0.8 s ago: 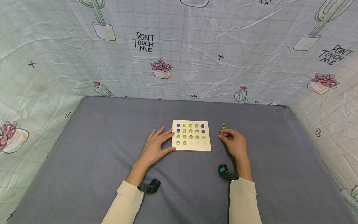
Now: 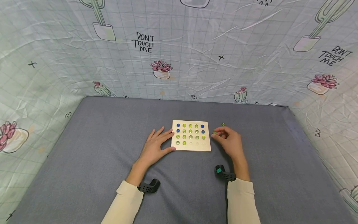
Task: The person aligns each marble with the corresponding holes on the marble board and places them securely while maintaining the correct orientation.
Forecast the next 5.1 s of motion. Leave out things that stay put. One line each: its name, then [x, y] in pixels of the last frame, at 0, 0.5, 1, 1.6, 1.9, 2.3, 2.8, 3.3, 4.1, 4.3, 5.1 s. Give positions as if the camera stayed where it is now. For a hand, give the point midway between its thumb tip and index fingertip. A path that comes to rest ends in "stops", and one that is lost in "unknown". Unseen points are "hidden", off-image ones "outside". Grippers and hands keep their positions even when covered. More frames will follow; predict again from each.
green glass marble: [214, 133] [206, 136] [199, 139] [194, 142] [192, 142] stops
right hand: [213, 133] [204, 137] [197, 141] [192, 144] [190, 144] [190, 144] [189, 144] [191, 144] [202, 134] [207, 131] [219, 129]

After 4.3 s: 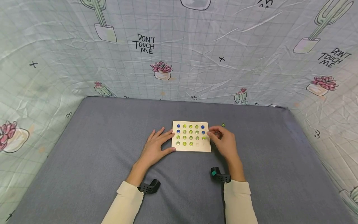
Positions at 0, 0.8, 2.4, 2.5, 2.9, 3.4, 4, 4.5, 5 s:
green glass marble: hidden hidden [222, 132] [222, 132] [222, 132] [221, 132] [219, 133] [215, 134] [210, 135]
right hand: [207, 132] [219, 130] [222, 131] [221, 131] [221, 131] [220, 132] [218, 133] [214, 134] [208, 136]

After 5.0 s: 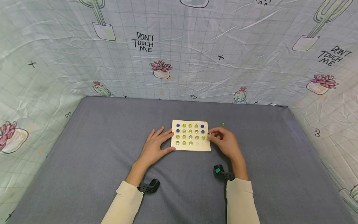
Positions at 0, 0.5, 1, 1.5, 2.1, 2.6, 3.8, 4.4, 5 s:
green glass marble: [209, 134] [204, 138] [201, 142] [199, 143] stops
right hand: [208, 135] [203, 139] [200, 143] [197, 145] [196, 145] [196, 145] [204, 131] [210, 128] [217, 125]

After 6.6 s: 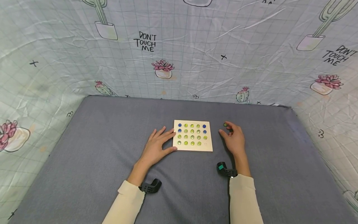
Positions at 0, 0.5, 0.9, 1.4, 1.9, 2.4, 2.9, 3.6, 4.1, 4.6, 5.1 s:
green glass marble: [225, 124] [223, 127] [221, 129] [220, 131] [221, 130] [223, 130] [221, 130] [213, 135] [208, 141] [207, 142] hidden
right hand: [223, 126] [221, 128] [220, 130] [219, 131] [220, 131] [222, 130] [220, 131] [212, 136] [207, 142] [206, 145] unknown

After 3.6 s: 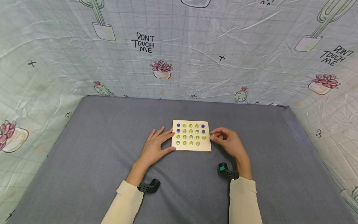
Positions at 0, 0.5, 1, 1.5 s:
green glass marble: [212, 136] [207, 141] [205, 143] hidden
right hand: [210, 136] [205, 142] [205, 145] unknown

